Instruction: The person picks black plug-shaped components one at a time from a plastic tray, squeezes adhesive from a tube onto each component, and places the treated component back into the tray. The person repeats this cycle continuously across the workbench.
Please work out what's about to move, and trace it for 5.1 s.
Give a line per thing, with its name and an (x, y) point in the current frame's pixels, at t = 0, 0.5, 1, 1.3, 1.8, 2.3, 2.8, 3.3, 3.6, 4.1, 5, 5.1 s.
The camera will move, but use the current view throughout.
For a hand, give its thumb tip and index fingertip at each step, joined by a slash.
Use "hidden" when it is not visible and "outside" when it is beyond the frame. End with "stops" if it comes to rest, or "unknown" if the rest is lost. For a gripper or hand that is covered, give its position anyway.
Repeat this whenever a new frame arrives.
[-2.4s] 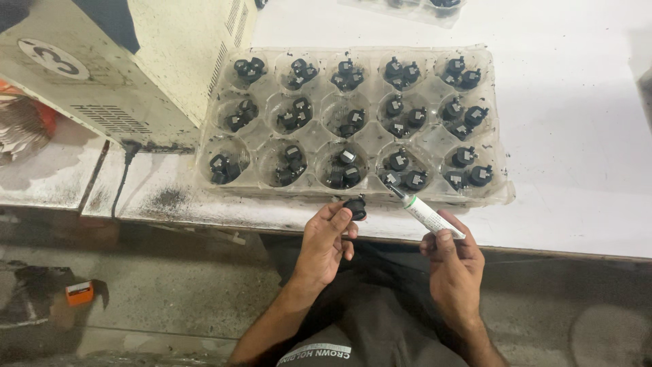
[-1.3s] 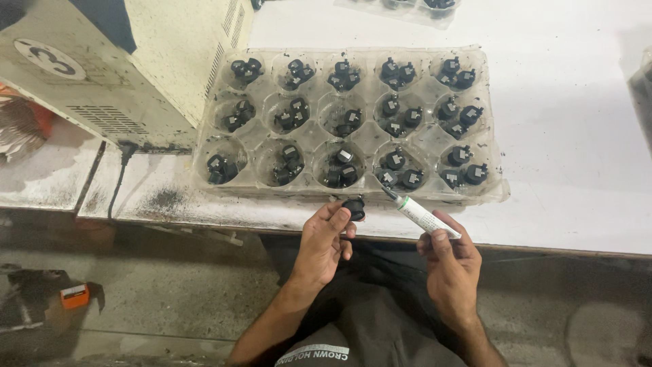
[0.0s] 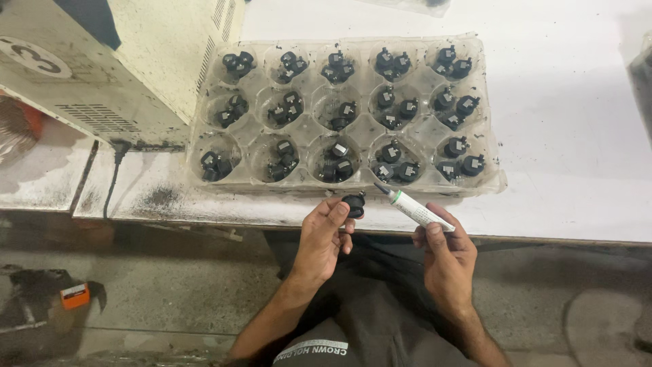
white adhesive tube: (415, 209) (415, 210) (414, 210) (414, 210) (413, 211) (414, 211) (412, 211) (413, 211) (413, 212) (407, 229) (398, 230) (398, 230)
right hand: (436, 226)/(430, 207) (436, 227)/(430, 207) (436, 227)/(430, 208) (436, 227)/(430, 208) (436, 229)/(430, 209) (435, 229)/(429, 209) (436, 230)/(429, 210) (436, 229)/(430, 209) (436, 230)/(431, 210) (421, 247)/(428, 233) (409, 246)/(418, 236) (409, 246)/(417, 236)

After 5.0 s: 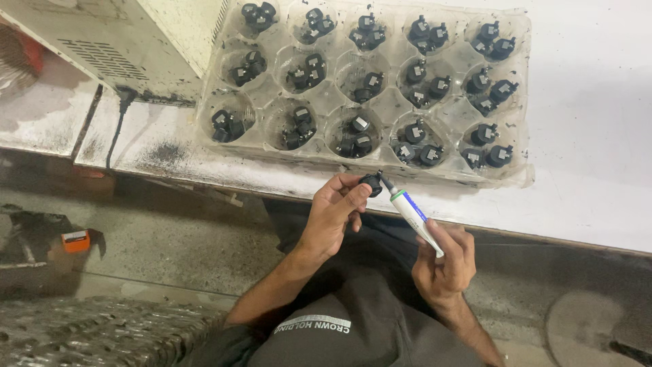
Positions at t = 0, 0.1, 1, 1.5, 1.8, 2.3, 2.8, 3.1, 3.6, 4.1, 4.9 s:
white adhesive tube: (413, 215) (413, 215) (411, 217) (412, 217) (412, 216) (407, 220) (423, 211) (454, 201) (474, 195) (483, 194) (487, 186)
black plug-shaped component: (371, 185) (371, 185) (371, 186) (370, 186) (371, 186) (362, 180) (341, 77) (351, 61) stops
left hand: (363, 189)/(363, 183) (363, 189)/(363, 182) (363, 189)/(362, 183) (361, 189)/(363, 183) (360, 187)/(362, 182) (348, 176)/(355, 178) (346, 84)/(339, 69) (357, 71)/(347, 61) (349, 75)/(344, 72) (352, 70)/(347, 69) (352, 92)/(352, 88)
right hand: (421, 233)/(433, 224) (421, 232)/(433, 223) (421, 234)/(431, 225) (421, 234)/(431, 225) (421, 235)/(434, 225) (416, 235)/(426, 224) (433, 227)/(444, 216) (463, 219)/(477, 207) (484, 215)/(496, 201) (495, 217)/(504, 200) (516, 205)/(493, 183)

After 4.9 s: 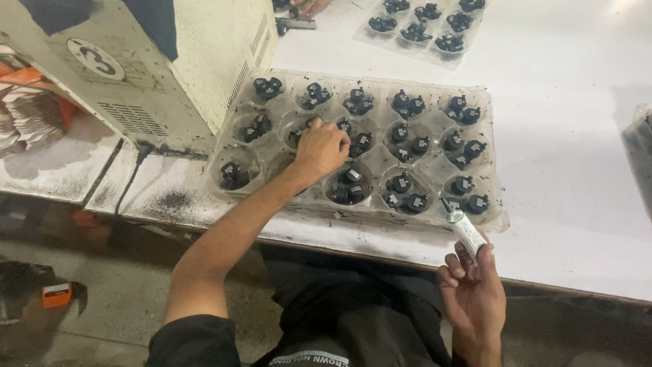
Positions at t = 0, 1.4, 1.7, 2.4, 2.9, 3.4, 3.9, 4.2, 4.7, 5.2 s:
white adhesive tube: (468, 231) (444, 248) (458, 246) (402, 260) (399, 259) (399, 259) (397, 260) (398, 260) (396, 261) (412, 263)
black plug-shaped component: (354, 151) (414, 291) (375, 231) (358, 217) (359, 218) (358, 218) (358, 218) (357, 219) (356, 218) (362, 229)
left hand: (344, 149)/(344, 147) (421, 306)/(431, 285) (369, 245)/(372, 223) (351, 230)/(352, 207) (354, 232)/(354, 209) (355, 234)/(353, 210) (355, 232)/(353, 210) (353, 232)/(353, 211) (352, 232)/(351, 210) (354, 235)/(355, 224)
right hand: (494, 248)/(472, 229) (450, 274)/(459, 251) (469, 275)/(471, 249) (418, 282)/(423, 262) (414, 277)/(420, 261) (416, 275)/(418, 260) (415, 274)/(416, 264) (414, 277)/(416, 265) (411, 277)/(416, 265) (432, 287)/(434, 267)

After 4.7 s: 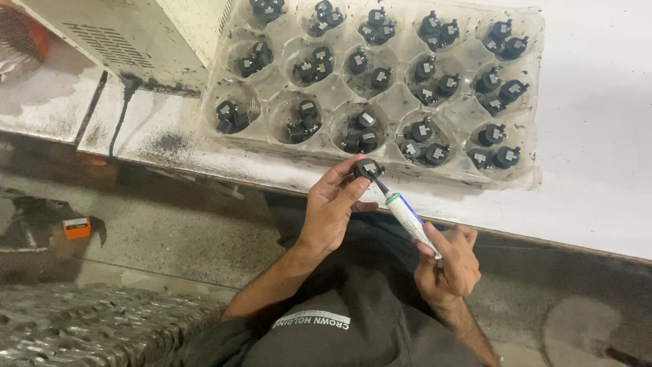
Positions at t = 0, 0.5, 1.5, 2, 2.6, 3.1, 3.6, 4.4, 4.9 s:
white adhesive tube: (409, 218) (426, 220) (420, 218) (417, 214) (414, 215) (412, 216) (411, 216) (415, 212) (448, 211)
black plug-shaped component: (367, 169) (374, 181) (374, 179) (376, 180) (375, 181) (373, 181) (371, 180) (354, 145) (355, 74)
left hand: (361, 184)/(361, 160) (363, 187)/(365, 175) (367, 188)/(367, 178) (370, 192)/(370, 177) (369, 191)/(369, 178) (367, 191)/(367, 179) (364, 188)/(369, 178) (350, 156)/(353, 141) (352, 84)/(357, 66)
right hand: (424, 236)/(431, 224) (445, 247)/(450, 226) (432, 236)/(441, 230) (430, 234)/(438, 229) (425, 236)/(433, 233) (424, 235)/(431, 232) (424, 236)/(430, 233) (427, 232)/(434, 226) (459, 234)/(469, 225)

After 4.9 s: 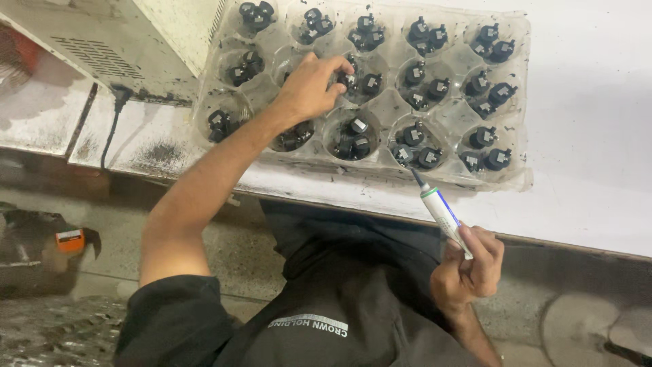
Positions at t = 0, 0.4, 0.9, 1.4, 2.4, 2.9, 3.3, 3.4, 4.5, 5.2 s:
white adhesive tube: (443, 214) (446, 211) (492, 207) (492, 195) (445, 210) (440, 211) (427, 221) (416, 224) (408, 222) (412, 220)
black plug-shaped component: (357, 126) (357, 126) (358, 125) (355, 115) (359, 171) (359, 170) (360, 171) (362, 173) (363, 175) (369, 183)
left hand: (343, 91)/(348, 73) (336, 84)/(347, 84) (371, 134)/(353, 117) (356, 117)/(358, 106) (350, 184)/(355, 160) (352, 184)/(356, 157) (354, 188)/(355, 159) (357, 191)/(358, 161) (360, 192)/(361, 163) (360, 191)/(362, 177)
right hand: (455, 237)/(464, 228) (462, 237)/(470, 224) (506, 236)/(511, 217) (501, 219)/(503, 195) (460, 232)/(466, 211) (454, 233)/(461, 215) (438, 243)/(447, 228) (426, 243)/(436, 233) (420, 239)/(428, 233) (423, 237)/(432, 233)

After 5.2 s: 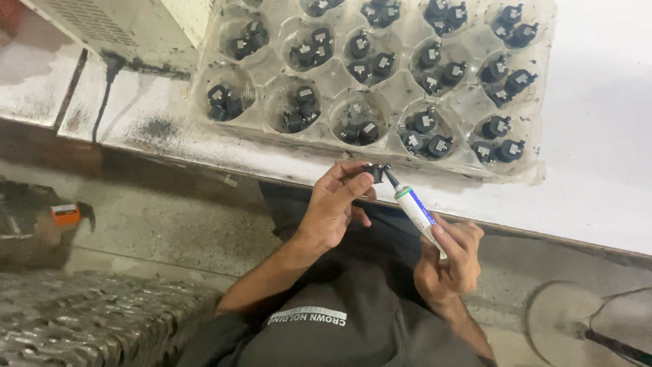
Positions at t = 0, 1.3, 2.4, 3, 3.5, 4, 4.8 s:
white adhesive tube: (417, 212) (435, 180) (438, 188) (440, 190) (434, 195) (410, 207) (405, 206)
black plug-shaped component: (375, 172) (376, 163) (363, 163) (360, 164) (361, 169) (365, 175) (364, 178)
left hand: (364, 179)/(367, 165) (366, 165)/(370, 159) (352, 166)/(357, 161) (349, 169)/(353, 161) (351, 175)/(355, 168) (357, 180)/(357, 176) (357, 187)/(357, 177)
right hand: (426, 230)/(437, 227) (457, 198)/(439, 190) (460, 205)/(452, 188) (461, 206)/(456, 188) (455, 214)/(451, 196) (425, 227)/(433, 210) (423, 224)/(429, 210)

